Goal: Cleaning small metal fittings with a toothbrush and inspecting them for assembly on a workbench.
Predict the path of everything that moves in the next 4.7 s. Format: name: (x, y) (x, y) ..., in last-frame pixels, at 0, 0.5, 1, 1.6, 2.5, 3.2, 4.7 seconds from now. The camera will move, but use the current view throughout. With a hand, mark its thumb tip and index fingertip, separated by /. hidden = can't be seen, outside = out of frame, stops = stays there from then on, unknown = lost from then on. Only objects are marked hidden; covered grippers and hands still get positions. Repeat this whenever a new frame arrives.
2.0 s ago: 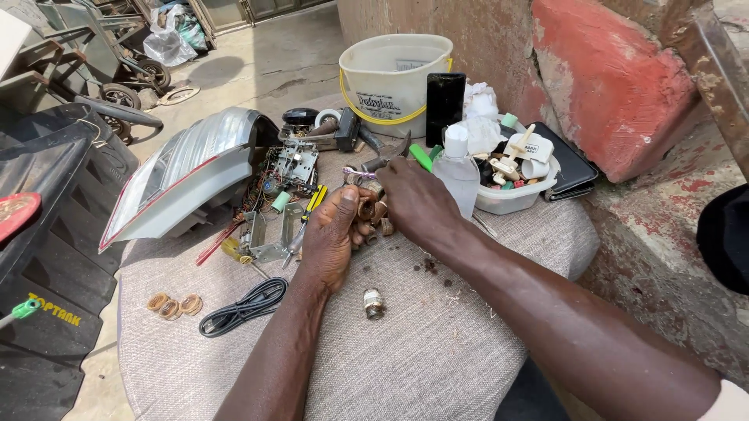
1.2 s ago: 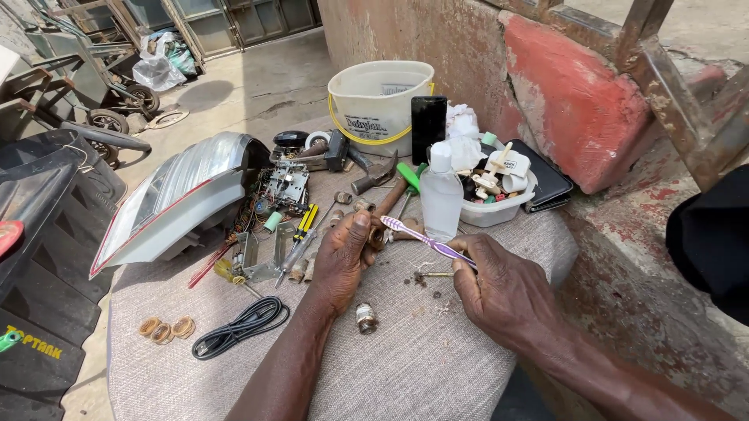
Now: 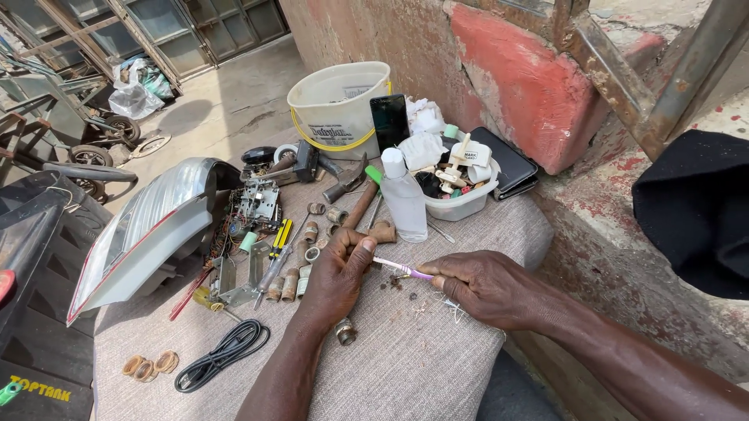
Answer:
purple and white toothbrush: (421, 276) (431, 273) (426, 262) (409, 264) (441, 245) (438, 249) (432, 258)
tarnished brass pipe fitting: (366, 254) (368, 246) (345, 244) (359, 255) (347, 252) (346, 249) (345, 245)
left hand: (366, 240)/(370, 253) (363, 240)/(372, 231) (329, 231)/(346, 230) (353, 244)/(369, 255) (363, 252)/(354, 239) (364, 248)/(346, 213) (338, 254)/(338, 216)
right hand: (438, 271)/(415, 271) (441, 272)/(418, 285) (448, 267)/(428, 268) (444, 276)/(418, 257) (459, 253)/(449, 250) (457, 252)/(448, 256) (453, 258)/(444, 260)

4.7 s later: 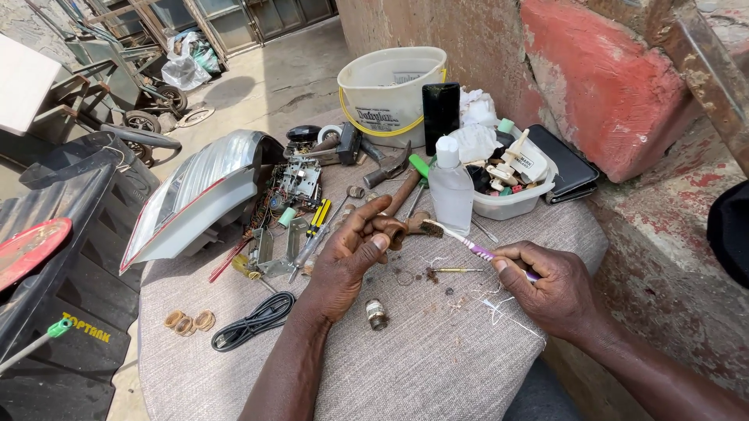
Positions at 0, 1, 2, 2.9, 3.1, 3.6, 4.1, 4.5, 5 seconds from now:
purple and white toothbrush: (481, 253) (448, 258) (453, 266) (465, 252) (455, 258) (459, 255) (464, 269) (459, 260) (461, 271)
tarnished brass pipe fitting: (390, 229) (393, 247) (394, 239) (388, 229) (388, 233) (406, 249) stops
left hand: (382, 237)/(384, 199) (391, 230)/(398, 251) (393, 234)/(401, 234) (381, 234)/(391, 214) (381, 234)/(392, 218) (397, 243)/(411, 243) (403, 243)/(412, 233) (396, 245)/(407, 234) (404, 255)/(418, 236)
right hand: (499, 256)/(488, 257) (480, 268)/(458, 248) (475, 275)/(454, 274) (476, 270)/(468, 269) (478, 271)/(462, 262) (486, 259)/(471, 246) (478, 277)/(466, 269) (479, 266)/(471, 259) (481, 278)/(465, 301)

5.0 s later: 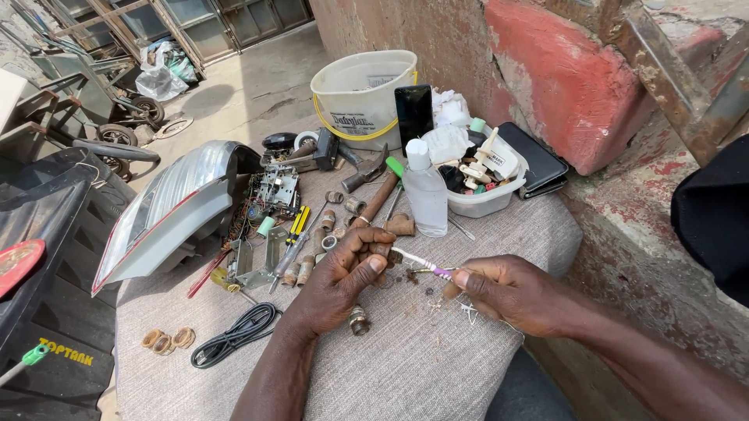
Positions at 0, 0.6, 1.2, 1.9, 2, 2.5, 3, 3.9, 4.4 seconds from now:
purple and white toothbrush: (440, 272) (451, 253) (426, 264) (428, 269) (430, 269) (433, 269) (440, 268) (431, 262) (436, 261)
tarnished brass pipe fitting: (382, 250) (361, 243) (377, 258) stops
left hand: (382, 261)/(395, 240) (348, 239)/(359, 225) (373, 248)/(387, 257) (378, 252)/(382, 265) (381, 251)/(387, 256) (376, 251)/(386, 241) (386, 265)/(391, 242) (375, 250)/(389, 241) (380, 254)/(390, 234)
right hand: (459, 278)/(446, 301) (473, 252)/(459, 257) (452, 274)/(432, 262) (450, 284)/(436, 263) (449, 283)/(438, 261) (455, 274)/(435, 261) (458, 269)/(439, 259) (456, 269)/(435, 259) (462, 266)/(440, 254)

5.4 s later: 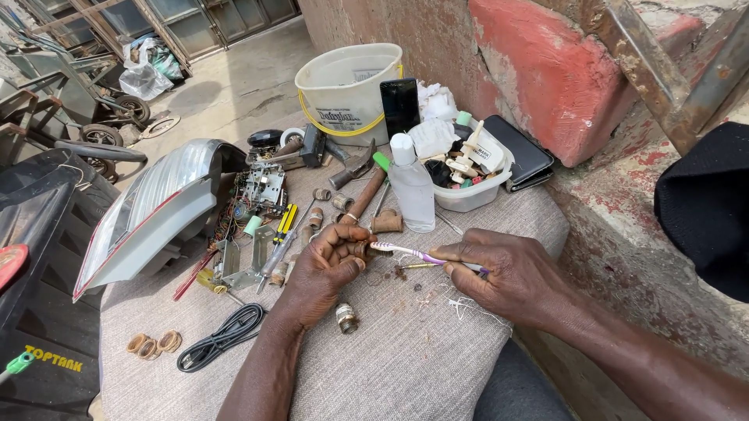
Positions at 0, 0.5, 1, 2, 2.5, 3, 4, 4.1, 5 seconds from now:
purple and white toothbrush: (426, 257) (446, 249) (441, 251) (452, 258) stops
tarnished brass pipe fitting: (357, 249) (356, 251) (355, 253) (382, 268) (395, 278) (397, 278) (399, 280) (399, 279) (416, 265)
left hand: (364, 262)/(366, 235) (360, 265)/(362, 233) (357, 265)/(363, 239) (375, 269)/(379, 257) (379, 269)/(386, 263) (386, 272)/(395, 264) (402, 275)/(394, 276) (404, 270)/(393, 276) (333, 295)/(365, 284)
right hand: (452, 263)/(433, 253) (469, 254)/(451, 251) (455, 257)/(451, 247) (393, 283)/(389, 255) (396, 290)/(396, 264) (395, 290)/(401, 266) (394, 293)/(396, 267) (396, 290)/(399, 265) (410, 275)/(409, 250)

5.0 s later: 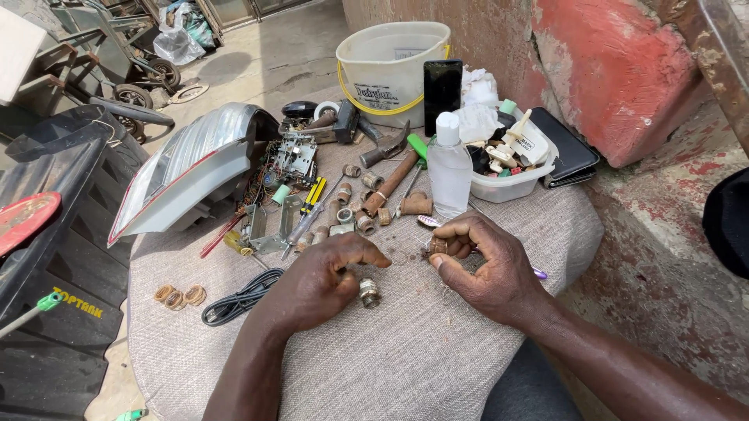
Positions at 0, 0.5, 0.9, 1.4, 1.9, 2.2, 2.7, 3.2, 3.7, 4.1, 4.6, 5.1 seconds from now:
tarnished brass pipe fitting: (442, 247) (438, 249) (444, 236) (439, 233) (434, 236) (432, 233) (434, 230) (432, 236) (439, 241) (439, 242) (434, 241) (432, 238)
silver threaded pipe fitting: (370, 292) (390, 249) (424, 239) (418, 237) (415, 237) (415, 237) (418, 236) (413, 241) (418, 245) (421, 245) (415, 244) (412, 239)
left hand: (357, 267)/(389, 259) (391, 257)/(395, 235) (417, 239)/(425, 235) (417, 246)/(422, 226) (419, 246)/(417, 223) (423, 246)/(419, 226) (420, 237)/(417, 227) (414, 238)/(413, 236) (422, 242)/(422, 236) (422, 243)/(425, 238) (417, 240)/(421, 236) (415, 237)/(418, 232)
right hand: (436, 256)/(437, 231) (436, 258)/(432, 234) (449, 244)/(449, 218) (443, 244)/(440, 216) (439, 245)/(434, 217) (439, 237)/(433, 214) (443, 231)/(432, 213) (441, 234)/(429, 234) (449, 222)/(447, 250) (446, 220)/(440, 252) (439, 230)/(438, 243) (427, 238)/(439, 233)

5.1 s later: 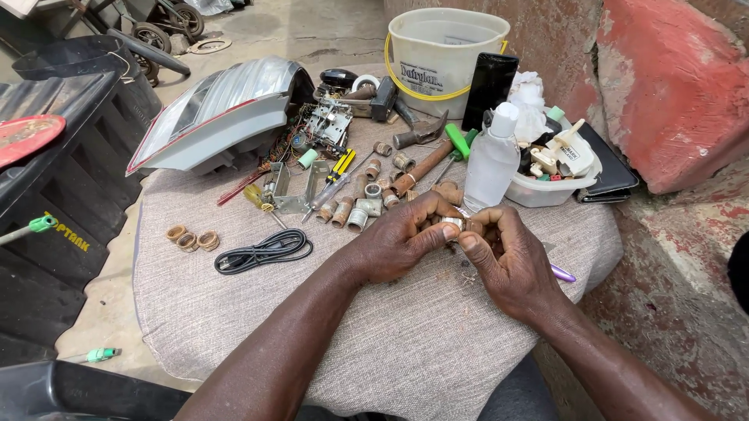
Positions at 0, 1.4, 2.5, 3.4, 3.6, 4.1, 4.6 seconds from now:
tarnished brass pipe fitting: (468, 230) (472, 239) (466, 243) (467, 249) (485, 257) stops
silver threaded pipe fitting: (453, 227) (461, 236) (451, 240) (454, 244) (478, 253) (479, 260) (481, 254)
left hand: (458, 225)/(459, 221) (459, 215)/(435, 253) (454, 209)/(424, 260) (456, 216)/(425, 261) (482, 230)/(483, 271) (482, 247)/(458, 270) (484, 241)/(469, 267)
right hand: (465, 228)/(474, 227) (473, 242)/(470, 238) (459, 253)/(466, 257) (452, 262)/(459, 233) (498, 245)/(484, 279) (502, 245)/(484, 283) (502, 241)/(482, 277)

